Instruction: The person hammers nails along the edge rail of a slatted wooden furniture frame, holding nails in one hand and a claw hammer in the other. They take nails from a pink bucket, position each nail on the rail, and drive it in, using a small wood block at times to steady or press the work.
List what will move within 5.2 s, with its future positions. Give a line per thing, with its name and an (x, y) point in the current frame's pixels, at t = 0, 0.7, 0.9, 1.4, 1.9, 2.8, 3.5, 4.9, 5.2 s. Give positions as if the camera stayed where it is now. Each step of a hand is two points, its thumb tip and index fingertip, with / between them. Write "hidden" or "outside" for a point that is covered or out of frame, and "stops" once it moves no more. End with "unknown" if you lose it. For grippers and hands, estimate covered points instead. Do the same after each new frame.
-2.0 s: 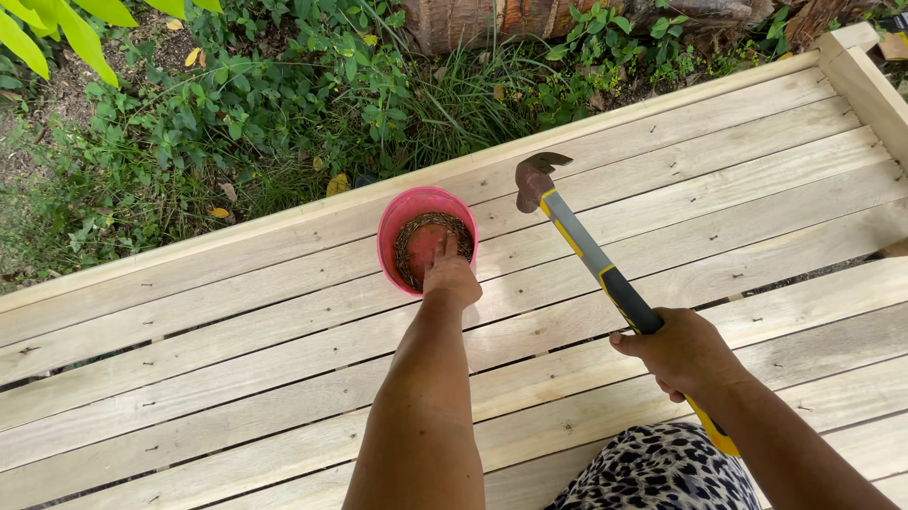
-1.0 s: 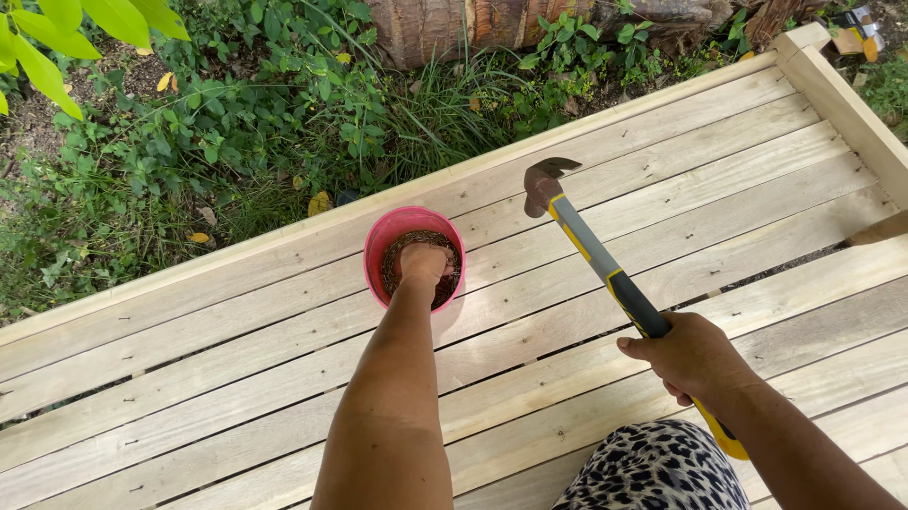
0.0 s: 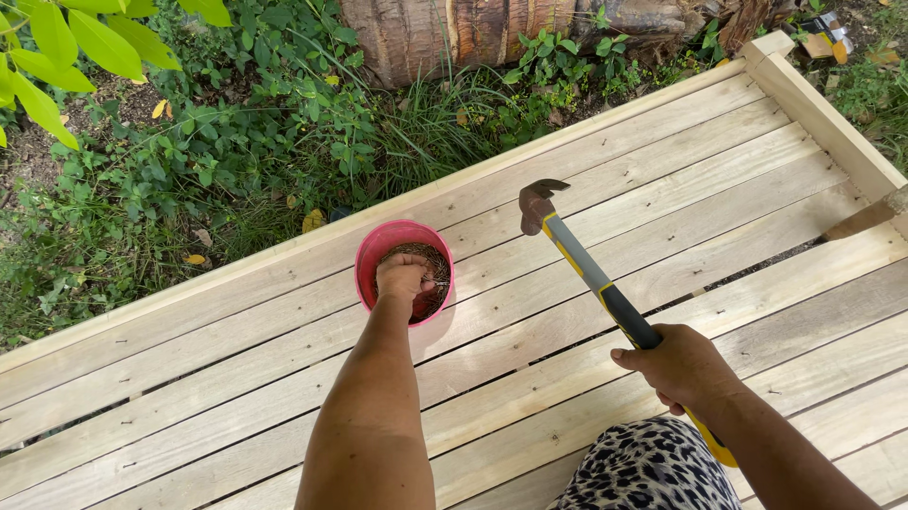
claw hammer with gray, black and yellow handle: (603, 288) (606, 288) (614, 282) (734, 284) outside (876, 374) (878, 374) (886, 355) (885, 351)
small metal nail: (438, 285) (426, 271) (474, 250) (624, 186) (810, 244) (846, 258) hidden hidden hidden
left hand: (423, 267)/(425, 263) (409, 262)/(414, 254) (417, 239)/(418, 230) (612, 172)/(621, 166) (816, 230)/(823, 231) (849, 257)/(851, 256) (862, 249)/(859, 250) (865, 256)/(856, 246) (834, 299)/(841, 277)
right hand: (613, 358)/(638, 371) (614, 358)/(637, 371) (621, 350)/(644, 365) (714, 351)/(734, 374) (876, 400)/(879, 421) (836, 403)/(837, 423) (843, 401)/(845, 426) (857, 392)/(862, 414) (853, 385)/(857, 408)

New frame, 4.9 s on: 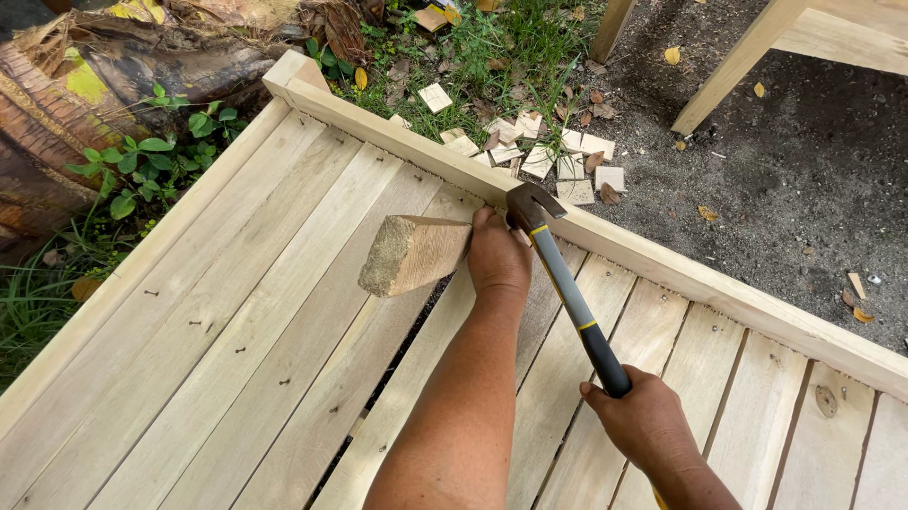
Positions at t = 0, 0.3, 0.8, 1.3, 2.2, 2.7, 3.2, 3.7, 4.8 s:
left hand: (517, 228)/(507, 220) (518, 289)/(513, 260) (509, 277)/(509, 249) (512, 224)/(504, 219) (505, 243)/(508, 232) (510, 231)/(512, 222) (510, 223)/(509, 219) (512, 224)/(508, 225) (514, 269)/(516, 257)
right hand: (583, 390)/(603, 407) (576, 384)/(597, 400) (583, 391)/(607, 400) (580, 379)/(601, 385) (568, 343)/(595, 347) (569, 345)/(594, 352) (569, 355)/(598, 360) (576, 356)/(605, 362) (575, 344)/(604, 358)

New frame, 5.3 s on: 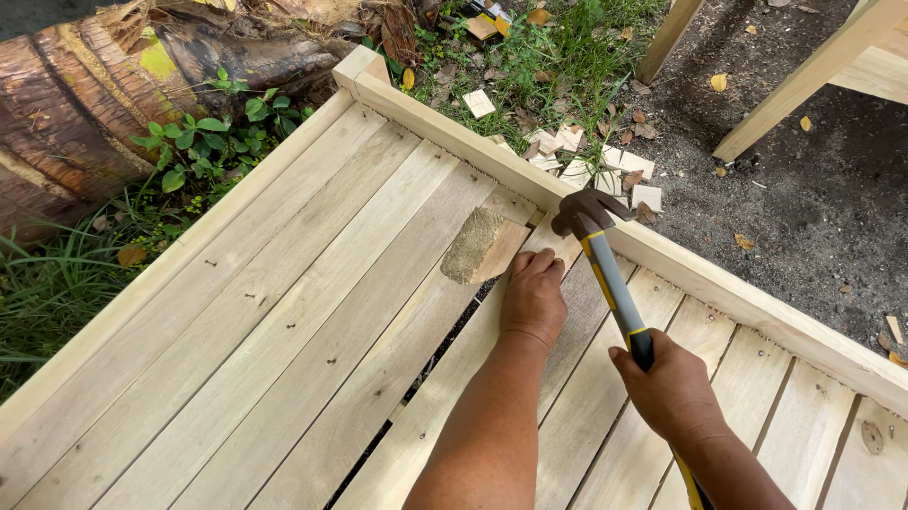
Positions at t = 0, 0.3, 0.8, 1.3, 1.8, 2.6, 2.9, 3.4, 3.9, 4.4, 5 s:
claw hammer with gray, black and yellow handle: (636, 331) (633, 332) (628, 333) (643, 325) (654, 333) (625, 323) (660, 293) (650, 295) (626, 319) (615, 337) (606, 345)
left hand: (549, 283)/(560, 264) (550, 285)/(561, 263) (554, 296)/(546, 276) (547, 290)/(550, 261) (546, 287)/(551, 261) (550, 291)/(550, 263) (546, 290)/(551, 264) (544, 291)/(551, 264) (547, 289)/(552, 263) (533, 310)/(551, 282) (492, 314)/(464, 245)
right hand: (607, 350)/(632, 368) (611, 346)/(632, 363) (606, 349)/(628, 362) (606, 333)/(634, 357) (614, 342)/(640, 369) (585, 333)/(613, 358) (614, 308)/(641, 340) (613, 304)/(633, 343) (596, 324)/(626, 368) (582, 333)/(602, 367) (582, 341)/(603, 373)

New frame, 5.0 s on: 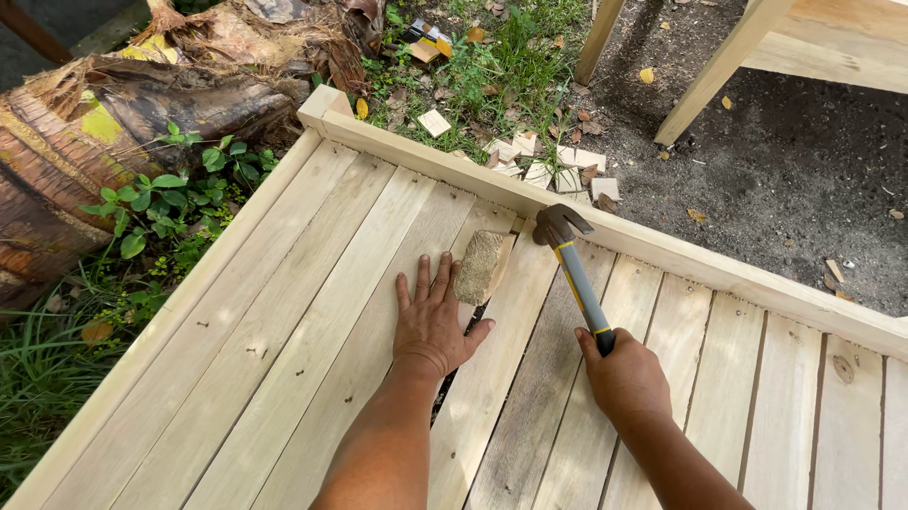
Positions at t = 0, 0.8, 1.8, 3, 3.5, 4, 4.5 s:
claw hammer with gray, black and yellow handle: (602, 331) (600, 333) (582, 343) (591, 324) (569, 388) (575, 414) (558, 389)
tapered wood block: (482, 266) (482, 266) (482, 266) (482, 266) (505, 242) (522, 229) (507, 227)
left hand: (490, 321)/(452, 260) (514, 279)/(450, 234) (489, 284)/(448, 242) (501, 288)/(482, 250) (531, 238)/(501, 174) (538, 229)/(530, 193) (520, 219)/(511, 187)
right hand: (580, 331)/(603, 358) (582, 336)/(599, 366) (567, 353)/(590, 371) (562, 329)/(576, 361) (540, 395)/(558, 430) (545, 424)/(566, 458) (532, 396)/(549, 424)

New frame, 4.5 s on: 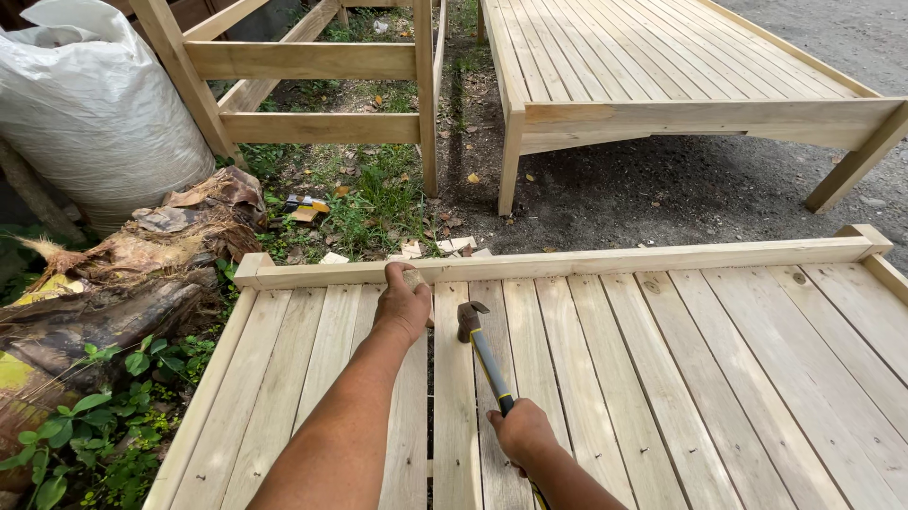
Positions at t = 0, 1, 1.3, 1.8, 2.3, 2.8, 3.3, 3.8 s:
claw hammer with gray, black and yellow handle: (504, 397) (491, 336) (502, 351) (489, 355) (490, 363) (491, 363) (483, 367) (480, 376)
tapered wood block: (417, 290) (416, 285) (415, 281) (432, 312) (436, 312) (416, 288) (417, 306) (437, 364)
left hand: (423, 286)/(409, 271) (429, 296)/(417, 291) (428, 290)/(422, 291) (447, 331)/(445, 298) (446, 328)/(446, 297) (430, 258)/(399, 235) (428, 281)/(427, 284) (460, 346)/(431, 318)
right hand: (489, 412)/(511, 428) (479, 340)/(495, 352) (490, 352)/(507, 364) (478, 361)/(494, 376) (479, 369)/(497, 381) (480, 371)/(499, 384) (471, 373)/(489, 386) (467, 384)/(486, 395)

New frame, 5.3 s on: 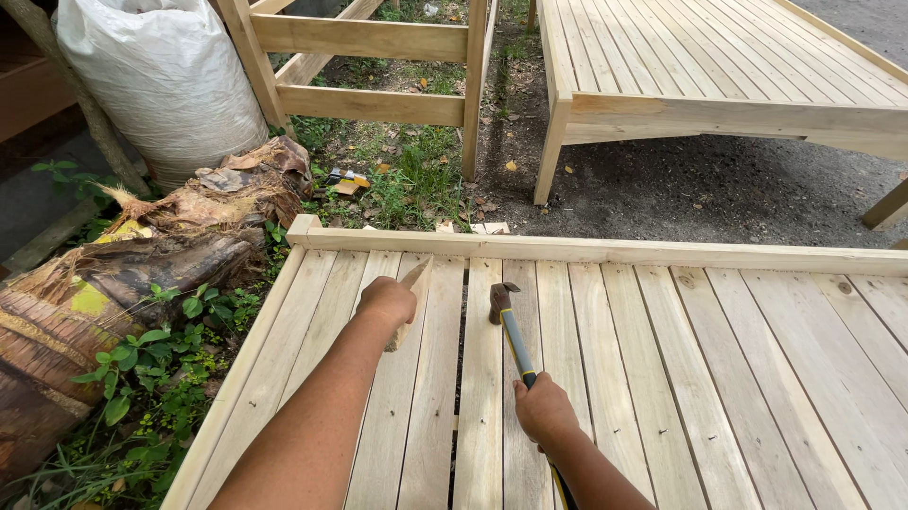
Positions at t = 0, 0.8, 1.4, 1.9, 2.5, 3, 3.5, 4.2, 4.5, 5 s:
claw hammer with gray, black and yellow handle: (528, 374) (526, 373) (527, 362) (509, 326) (487, 294) (501, 303) (499, 315) (529, 299) (512, 319) (514, 323)
tapered wood block: (407, 299) (419, 274) (414, 235) (420, 229) (408, 247) (431, 248) (437, 275) (429, 245) (429, 259) (427, 260)
left hand: (408, 314)/(398, 303) (428, 248)/(407, 211) (424, 238)/(407, 205) (434, 245)/(420, 212) (427, 251)/(414, 225) (441, 255)/(432, 232) (424, 320)/(433, 310) (432, 254)/(431, 243) (433, 262)/(433, 256) (435, 269)/(433, 261)
right hand: (516, 379)/(534, 397) (514, 380)/(532, 395) (515, 382)/(534, 388) (494, 339)/(514, 348) (465, 318)/(492, 327) (479, 324)/(504, 332) (483, 335)/(500, 341) (500, 312)/(521, 322) (493, 339)/(508, 346) (497, 344)/(510, 351)

